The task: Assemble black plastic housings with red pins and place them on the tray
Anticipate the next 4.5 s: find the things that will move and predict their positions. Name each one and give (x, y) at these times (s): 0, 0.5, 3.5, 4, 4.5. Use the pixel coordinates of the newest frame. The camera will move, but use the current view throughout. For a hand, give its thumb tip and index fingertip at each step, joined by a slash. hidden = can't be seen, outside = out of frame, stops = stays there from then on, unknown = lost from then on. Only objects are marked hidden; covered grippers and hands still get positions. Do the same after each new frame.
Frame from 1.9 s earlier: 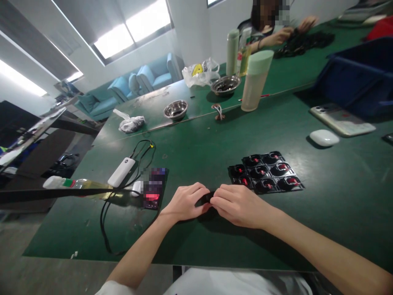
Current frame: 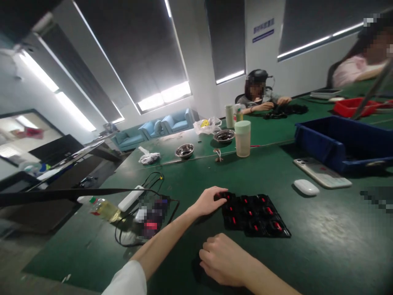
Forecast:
left hand: (226, 200)/(229, 191) (202, 205)/(204, 195) unknown
right hand: (201, 266)/(207, 262) (203, 259)/(207, 262) (199, 257)/(208, 262) (199, 257)/(208, 262) (199, 254)/(207, 260)

